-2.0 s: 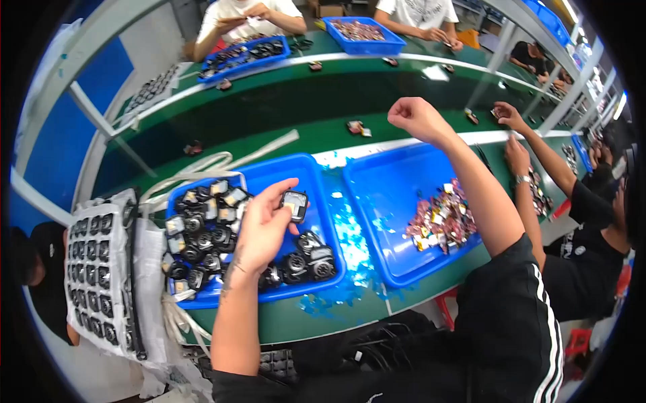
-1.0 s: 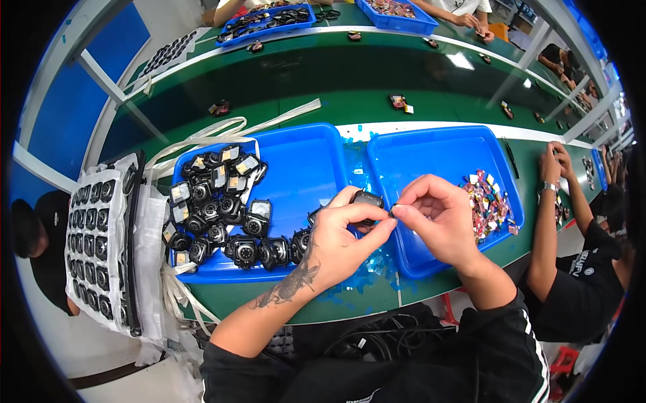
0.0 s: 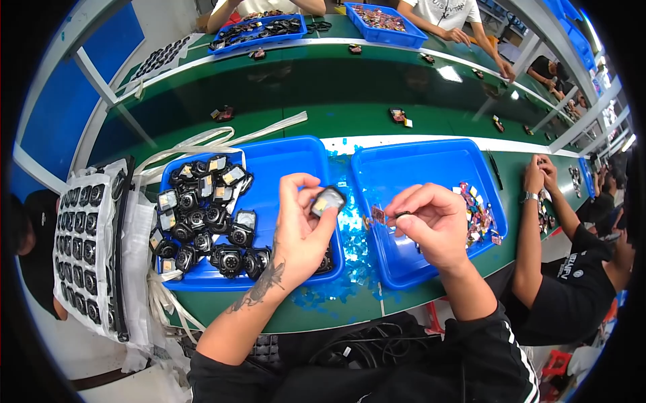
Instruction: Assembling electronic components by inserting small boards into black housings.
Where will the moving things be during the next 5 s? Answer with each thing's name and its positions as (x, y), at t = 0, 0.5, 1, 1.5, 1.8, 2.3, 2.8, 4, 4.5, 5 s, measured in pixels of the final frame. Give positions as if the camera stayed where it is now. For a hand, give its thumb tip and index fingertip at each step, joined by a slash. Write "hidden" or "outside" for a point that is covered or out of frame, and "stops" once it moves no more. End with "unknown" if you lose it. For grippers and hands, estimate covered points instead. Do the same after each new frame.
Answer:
black square housing: (327, 203) (351, 219) (357, 204) (380, 211) (381, 212) (391, 226) (367, 206) (375, 218) (379, 222) (345, 180)
red circuit board with battery: (380, 216) (383, 232) (386, 244) (386, 243) (382, 241) (375, 239) (368, 236) (379, 231) (380, 235) (346, 187)
left hand: (336, 208)/(322, 183) (343, 206)/(340, 198) (351, 217)/(342, 187) (365, 234)/(366, 198) (364, 237)/(367, 202) (360, 244)/(370, 217) (344, 217)/(347, 187) (373, 241)/(380, 217) (375, 242)/(384, 215) (317, 204)/(305, 170)
right hand: (396, 223)/(401, 213) (359, 260)/(358, 252) (387, 239)/(382, 231) (377, 228)/(383, 220) (379, 229)/(384, 225) (382, 232)/(404, 220) (380, 248)/(386, 223) (387, 236)/(399, 221) (393, 239)/(408, 215) (385, 172)/(385, 143)

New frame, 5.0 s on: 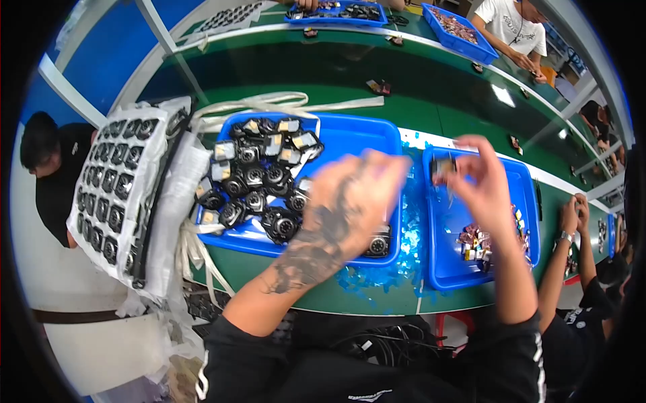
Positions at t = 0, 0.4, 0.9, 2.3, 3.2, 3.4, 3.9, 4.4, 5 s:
black square housing: (443, 170) (458, 126) (504, 137) stops
red circuit board with battery: (444, 177) (458, 128) (506, 140) stops
black square housing: hidden hidden (317, 171) (411, 206) (407, 201) (409, 203) (410, 207) (400, 194) (406, 187)
red circuit board with battery: hidden hidden hidden hidden (410, 227) (412, 230) (411, 238) (412, 242) (419, 248)
left hand: (383, 190)/(381, 154) (317, 206)/(301, 180) (313, 186)/(318, 162) (427, 237)/(425, 228) (427, 232)/(427, 223) (430, 233)/(429, 224) (428, 236)/(430, 226) (424, 217)/(425, 210) (402, 186)/(409, 176)
right hand: (448, 175)/(453, 147) (449, 129)/(456, 120) (505, 204)/(504, 200) (443, 225)/(447, 221) (443, 219)/(453, 202) (449, 220)/(450, 201) (445, 219)/(451, 214) (443, 210)/(433, 197) (442, 223)/(447, 214)

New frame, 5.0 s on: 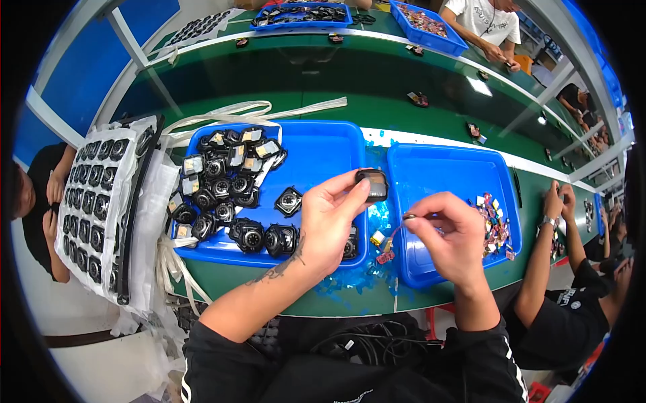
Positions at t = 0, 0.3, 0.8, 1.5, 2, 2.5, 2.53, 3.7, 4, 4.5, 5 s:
black square housing: (371, 185) (404, 192) (420, 195) (427, 189) (437, 210) (432, 201) (431, 201) (412, 202) (393, 206) (416, 115) (431, 122)
red circuit board with battery: (388, 245) (395, 227) (411, 222) (434, 215) (444, 226) (437, 213) (436, 213) (413, 212) (394, 212) (413, 115) (431, 119)
black square housing: (289, 201) (289, 201) (289, 201) (289, 201) (289, 201) (289, 201) (289, 201) (289, 201) (289, 201) (300, 200) (316, 168)
red circuit board with battery: (386, 257) (386, 257) (386, 257) (386, 257) (386, 257) (386, 257) (386, 257) (386, 257) (386, 257) (386, 257) (380, 242)
left hand: (367, 184)/(375, 174) (390, 214)/(390, 188) (396, 222)/(401, 191) (387, 206)/(384, 173) (392, 230)/(406, 216) (397, 224)/(402, 198) (396, 224)/(402, 198) (397, 220)/(394, 183) (390, 216)/(388, 186) (301, 210)/(290, 185) (304, 164)/(315, 150)
right hand: (410, 219)/(414, 209) (406, 206)/(407, 197) (407, 212)/(410, 205) (419, 215)/(432, 208) (423, 228)/(426, 223) (409, 223)/(426, 201) (409, 222)/(426, 201) (405, 216)/(425, 205) (392, 219)/(411, 192) (407, 121)/(420, 107) (390, 268)/(391, 258)

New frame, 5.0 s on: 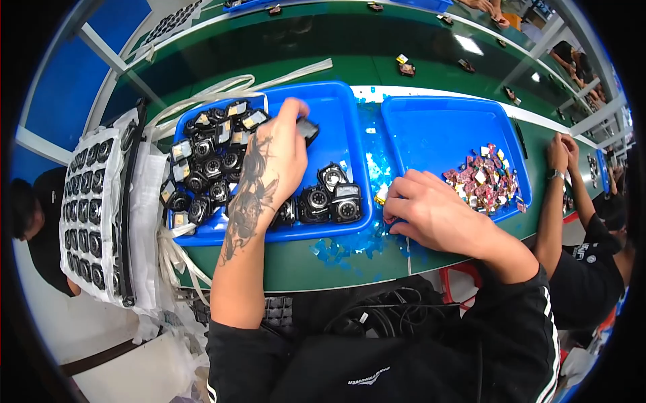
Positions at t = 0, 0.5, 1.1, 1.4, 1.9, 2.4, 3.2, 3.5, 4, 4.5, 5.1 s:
black square housing: (306, 131) (331, 123) (370, 148) (361, 148) (385, 156) (357, 158) (400, 151) (398, 154) (398, 154) (399, 161) (399, 155)
red circuit board with battery: (385, 201) (386, 197) (386, 192) (386, 189) (405, 195) (394, 183) (396, 185) (397, 188) hidden hidden (411, 180)
left hand: (293, 130)/(303, 113) (338, 123)/(336, 93) (398, 180)/(396, 166) (385, 173)/(386, 166) (401, 184)/(411, 183) (351, 153)/(344, 124) (392, 178)/(392, 140) (392, 178)/(390, 135) (393, 181)/(389, 139) (394, 185)/(394, 144) (397, 176)/(380, 128)
right hand: (398, 229)/(398, 218) (392, 229)/(386, 219) (407, 166)/(414, 159) (400, 186)/(406, 175) (407, 167)/(399, 156) (407, 170)/(397, 158) (408, 168)/(408, 158) (406, 166)/(407, 157) (407, 166)/(408, 161) (407, 171)/(416, 169) (421, 163)/(430, 148)

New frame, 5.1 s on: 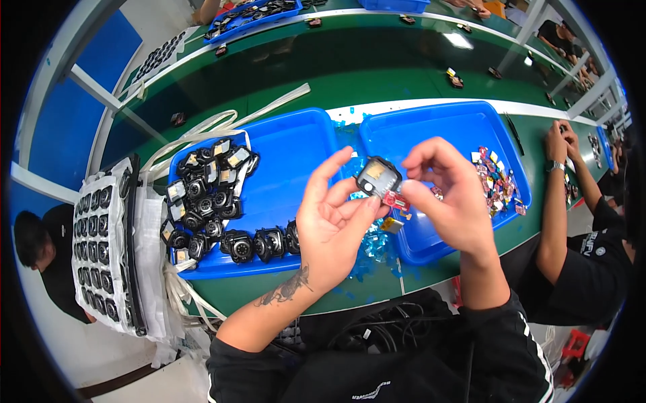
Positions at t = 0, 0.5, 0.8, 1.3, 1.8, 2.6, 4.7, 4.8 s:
black square housing: (378, 178) (377, 181) (386, 200) (385, 191) (373, 196) (403, 73) stops
red circuit board with battery: (395, 201) (389, 208) (404, 219) (392, 203) (375, 204) (402, 71) stops
black square housing: hidden hidden hidden hidden hidden (325, 218) (372, 192) (372, 192)
left hand: (376, 202)/(356, 153) (372, 205)/(385, 184) (373, 219)/(383, 203) (382, 211)/(391, 189) (377, 212)/(378, 174) (326, 237)/(326, 201) (380, 207)/(380, 204) (380, 206)/(380, 204)
right hand: (399, 186)/(408, 169) (404, 206)/(404, 195) (408, 208)/(406, 203) (395, 207)/(407, 185) (385, 205)/(396, 173) (425, 68)/(426, 65) (397, 194)/(397, 190) (400, 195)/(400, 190)

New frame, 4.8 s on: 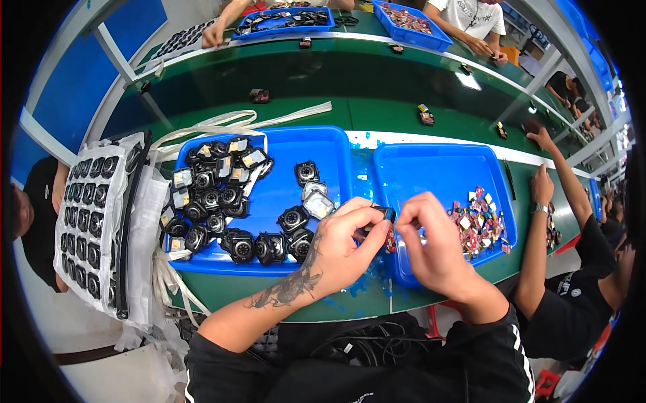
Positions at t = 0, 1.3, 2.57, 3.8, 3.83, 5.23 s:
black square housing: (378, 214) (363, 200) (388, 205) (389, 211) (393, 211) (387, 229)
red circuit board with battery: (390, 243) (419, 190) hidden (382, 234) (383, 234) (399, 245)
left hand: (384, 228)/(384, 225) (368, 209)/(371, 193) (376, 228)/(383, 188) (375, 225)/(386, 200) (374, 224)/(386, 199) (375, 243)/(393, 229)
right hand: (404, 220)/(406, 215) (434, 216)/(440, 206) (398, 222)/(398, 209) (390, 224)/(416, 215) (388, 224)/(415, 211) (407, 249)/(407, 235)

